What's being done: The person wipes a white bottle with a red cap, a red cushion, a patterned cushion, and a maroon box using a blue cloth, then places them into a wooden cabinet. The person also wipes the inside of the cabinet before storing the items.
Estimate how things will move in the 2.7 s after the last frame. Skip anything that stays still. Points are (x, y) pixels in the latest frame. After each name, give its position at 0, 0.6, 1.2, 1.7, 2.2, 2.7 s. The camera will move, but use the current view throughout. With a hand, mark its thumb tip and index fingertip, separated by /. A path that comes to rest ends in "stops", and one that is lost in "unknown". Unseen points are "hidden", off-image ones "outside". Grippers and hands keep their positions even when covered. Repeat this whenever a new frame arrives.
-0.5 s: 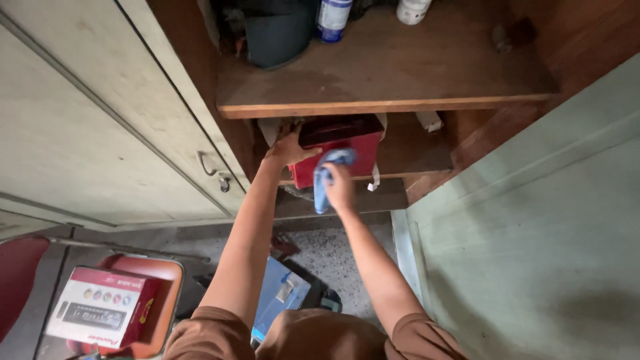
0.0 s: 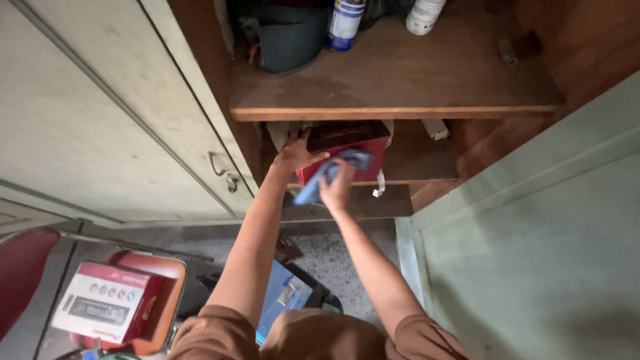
blue cloth: (331, 172) (344, 165) (360, 141) (379, 140) (379, 146) (336, 136)
left hand: (332, 155)/(310, 128) (333, 153)/(313, 124) (333, 167)/(313, 135) stops
right hand: (322, 175)/(334, 158) (332, 170)/(346, 150) (356, 166)/(346, 151) (375, 163)/(373, 146) (380, 153)/(377, 135) (351, 154)/(335, 144)

